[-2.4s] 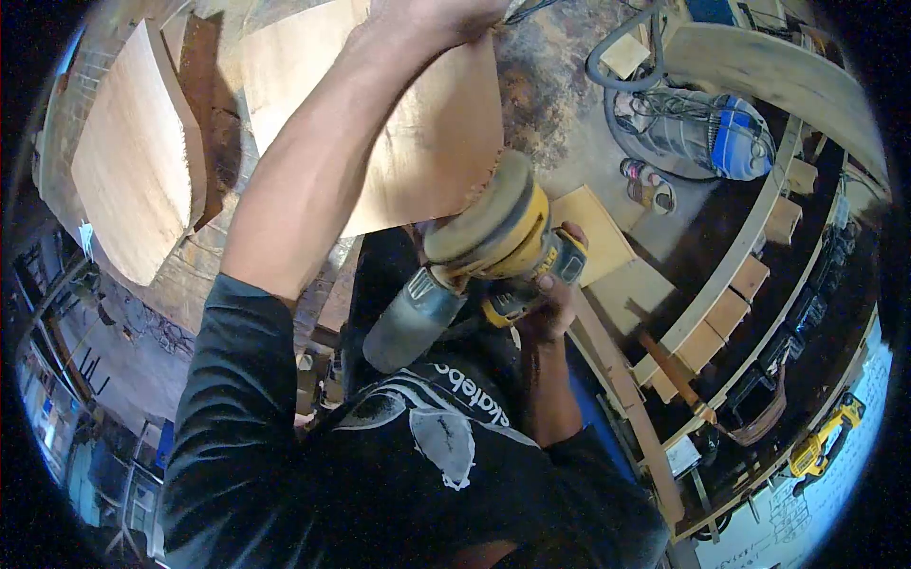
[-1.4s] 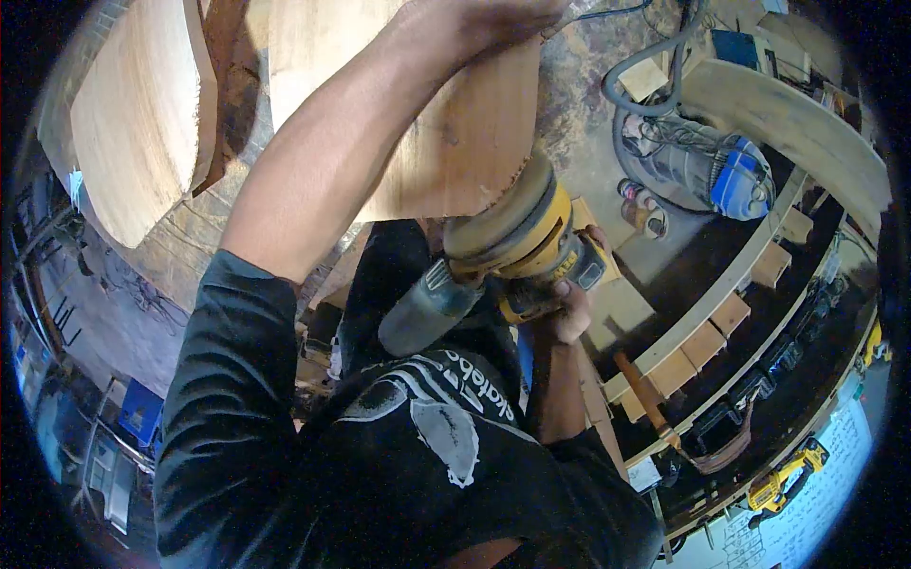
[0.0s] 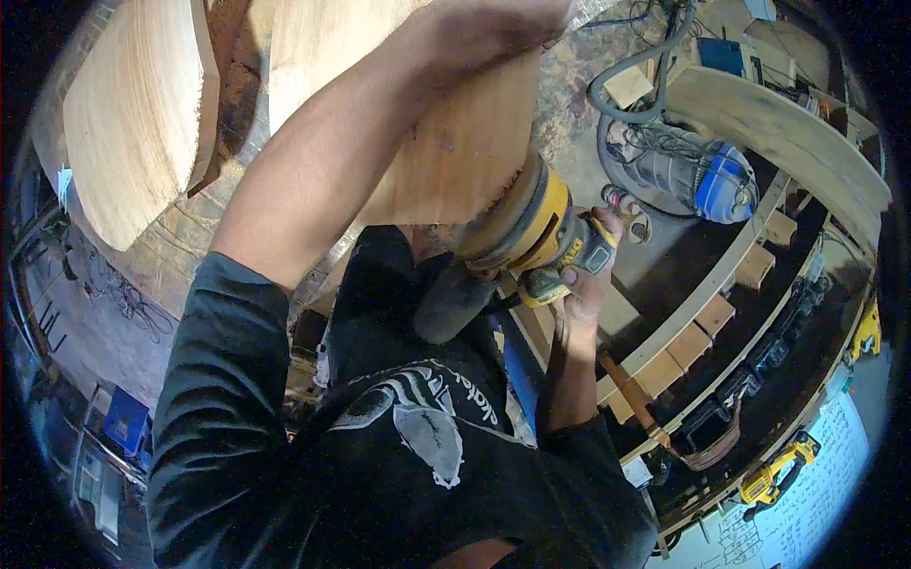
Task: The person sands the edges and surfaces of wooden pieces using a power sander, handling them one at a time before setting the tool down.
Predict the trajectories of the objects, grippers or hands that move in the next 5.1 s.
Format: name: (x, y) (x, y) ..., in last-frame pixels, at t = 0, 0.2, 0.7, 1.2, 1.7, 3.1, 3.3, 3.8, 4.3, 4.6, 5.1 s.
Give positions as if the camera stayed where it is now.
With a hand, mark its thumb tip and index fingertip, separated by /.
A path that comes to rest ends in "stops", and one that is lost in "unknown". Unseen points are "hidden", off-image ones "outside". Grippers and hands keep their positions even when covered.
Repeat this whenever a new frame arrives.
yellow orbital power sander: (534, 235) (547, 225) (551, 209) (543, 212) (538, 226) (547, 188) (553, 180) (544, 212) (549, 203) (551, 204) (548, 211)
wooden board with rounded corners: (420, 114) (419, 111) (419, 111) (401, 118) (415, 108) (433, 114) (435, 110) (430, 107) (430, 106) (434, 108) (424, 108)
left hand: outside outside outside outside (492, 65)/outside (498, 62)/outside (497, 86)/(507, 2) (499, 93)/(506, 3) (498, 92)/(508, 3) (503, 94)/(513, 7) (502, 91)/(505, 5)
right hand: (562, 269)/(597, 209) (577, 258)/(604, 191) (586, 243)/(601, 172) (593, 244)/(610, 184) (578, 261)/(599, 193) (584, 221)/(609, 168) (591, 216)/(607, 165) (590, 243)/(604, 180) (591, 238)/(608, 184) (591, 247)/(616, 191) (592, 249)/(612, 195)

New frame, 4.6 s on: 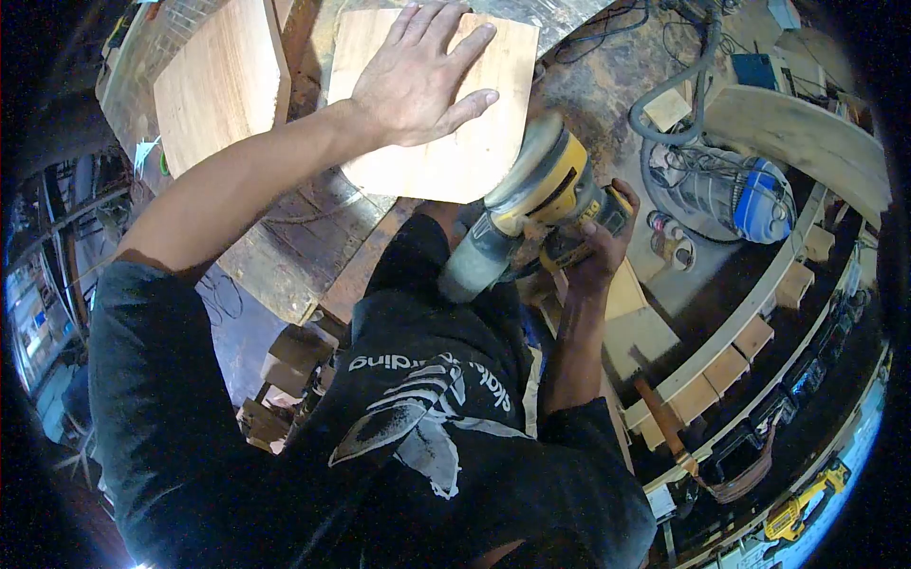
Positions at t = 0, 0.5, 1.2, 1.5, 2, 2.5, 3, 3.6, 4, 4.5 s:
wooden board with rounded corners: (437, 102) (430, 103) (429, 99) (428, 99) (417, 90) (422, 103) (425, 108) (430, 104) (434, 101) (436, 100)
left hand: (493, 91)/(492, 25) (491, 89)/(487, 24) (489, 91)/(485, 25) (475, 90)/(475, 23) (478, 96)/(472, 26) (479, 93)/(478, 25) (483, 93)/(469, 24) (486, 94)/(473, 23) (490, 93)/(478, 24) (492, 96)/(485, 28)
right hand: (587, 222)/(615, 178) (587, 224)/(611, 181) (584, 224)/(608, 182) (566, 226)/(575, 192) (602, 220)/(581, 205) (571, 207)/(585, 169) (591, 215)/(604, 170) (588, 206)/(604, 159) stops

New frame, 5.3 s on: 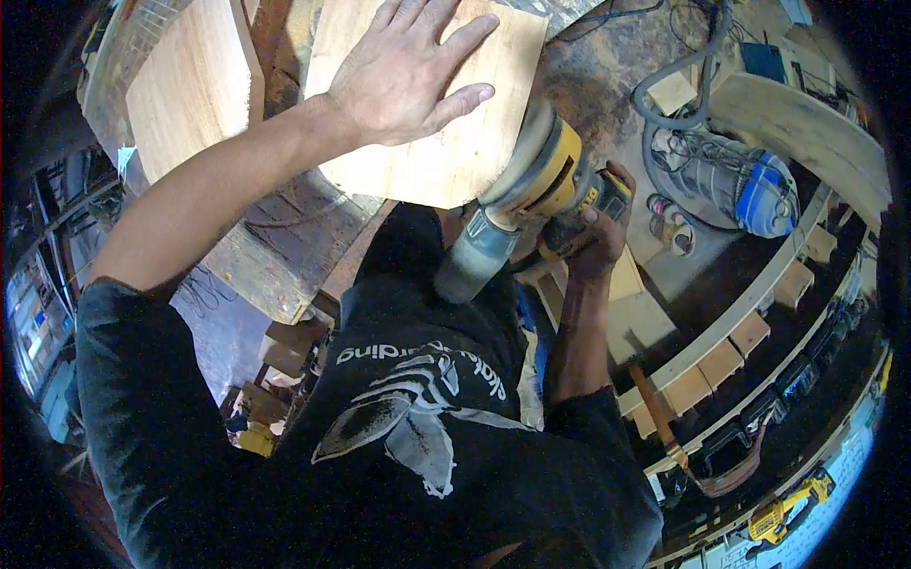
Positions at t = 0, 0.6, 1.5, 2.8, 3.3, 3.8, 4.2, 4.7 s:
yellow orbital power sander: (547, 176) (544, 182) (544, 187) (545, 201) (545, 194) (551, 186) stops
right hand: (590, 208)/(609, 161) (586, 214)/(606, 166) (585, 220)/(606, 175) (587, 232)/(610, 185) (589, 225)/(613, 178) (593, 210)/(614, 164) stops

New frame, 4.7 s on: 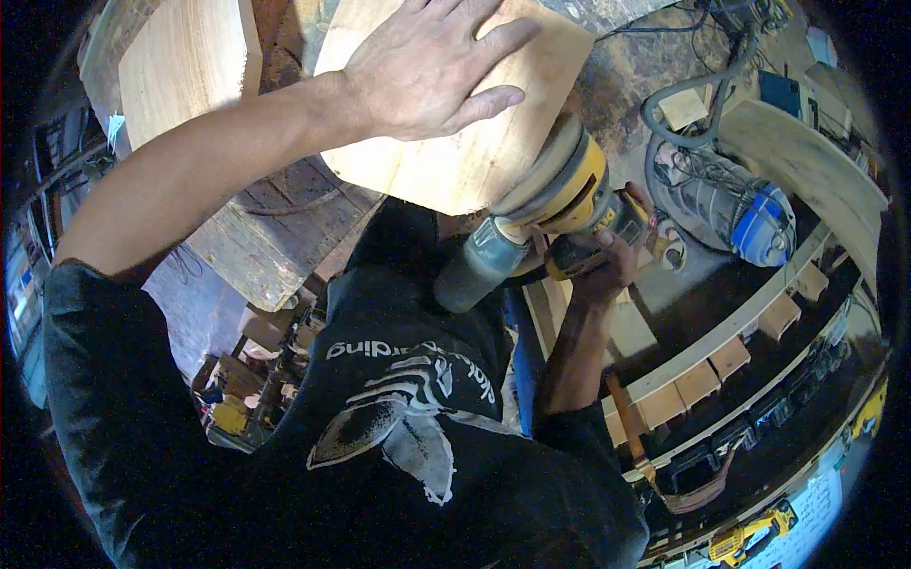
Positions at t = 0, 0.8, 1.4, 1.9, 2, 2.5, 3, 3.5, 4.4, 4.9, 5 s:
yellow orbital power sander: (564, 195) (560, 213) (558, 216) (552, 216) (552, 215) (542, 212) (538, 214) (543, 213) (563, 197) stops
wooden board with rounded corners: (451, 97) (449, 92) (438, 91) (434, 93) (433, 92) (426, 77) (427, 71) (420, 83) stops
left hand: (519, 96)/(523, 14) (518, 73)/outside (506, 56)/outside (502, 54)/outside (500, 53)/outside (508, 33)/outside (504, 28)/outside (484, 44)/outside (487, 59)/outside (494, 65)/outside (491, 66)/outside
right hand: (600, 233)/(632, 183) (592, 258)/(623, 215) (584, 261)/(614, 217) (586, 258)/(611, 216) (583, 258)/(607, 217) (577, 259)/(608, 213) (568, 260)/(606, 216) (571, 257)/(611, 211) (589, 235)/(630, 190) stops

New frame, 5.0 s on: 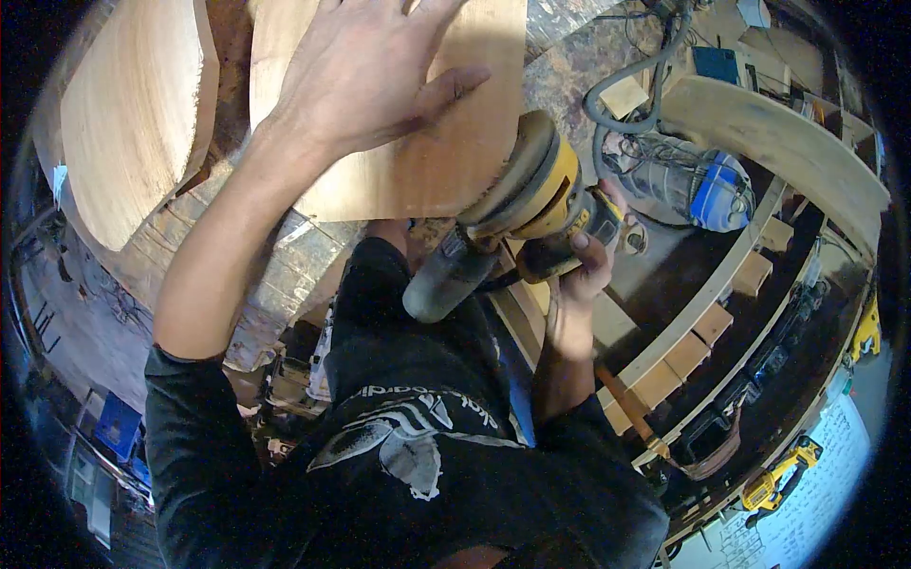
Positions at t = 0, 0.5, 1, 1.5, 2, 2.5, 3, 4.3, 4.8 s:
yellow orbital power sander: (537, 199) (539, 187) (545, 187) (542, 189) (542, 196) (524, 211) (511, 224) (517, 216) (520, 210)
left hand: (464, 70)/outside (454, 69)/outside (465, 84)/outside (469, 68)/outside (466, 57)/outside (470, 53)/outside (469, 43)/outside (456, 47)/outside (455, 45)/outside
right hand: (580, 234)/(600, 178) (579, 217)/(604, 166) (580, 218)/(598, 161) (575, 219)/(600, 163) (584, 235)/(604, 176) (568, 257)/(596, 201) (556, 266)/(579, 217) (554, 259)/(581, 205) (561, 255)/(588, 194)

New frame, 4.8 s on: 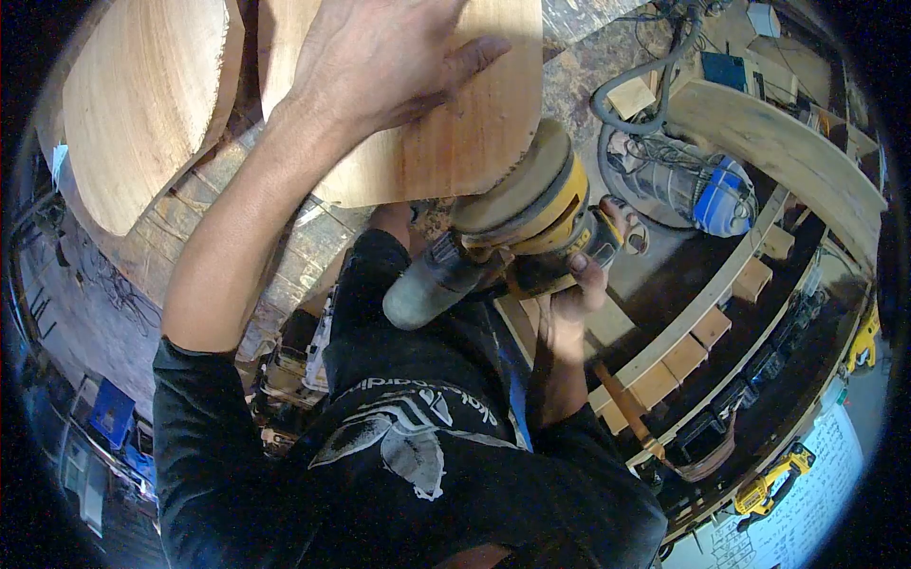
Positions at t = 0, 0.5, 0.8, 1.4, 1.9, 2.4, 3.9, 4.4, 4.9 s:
yellow orbital power sander: (537, 211) (538, 202) (591, 188) (617, 305) (627, 344) (618, 328) (629, 46) (670, 285) (657, 326)
left hand: (486, 41)/outside (487, 50)/outside (494, 51)/outside (519, 180)/(512, 106) (325, 97)/(328, 57) (360, 260)/(316, 185) (348, 260)/(325, 183) (238, 367)/(230, 344) (475, 15)/outside
right hand: (577, 258)/(604, 198) (586, 244)/(608, 183) (610, 229)/(653, 184) (617, 327)/(658, 311) (624, 370)/(664, 348) (627, 349)/(704, 286) (632, 25)/outside (677, 301)/(703, 253) (648, 351)/(690, 323)

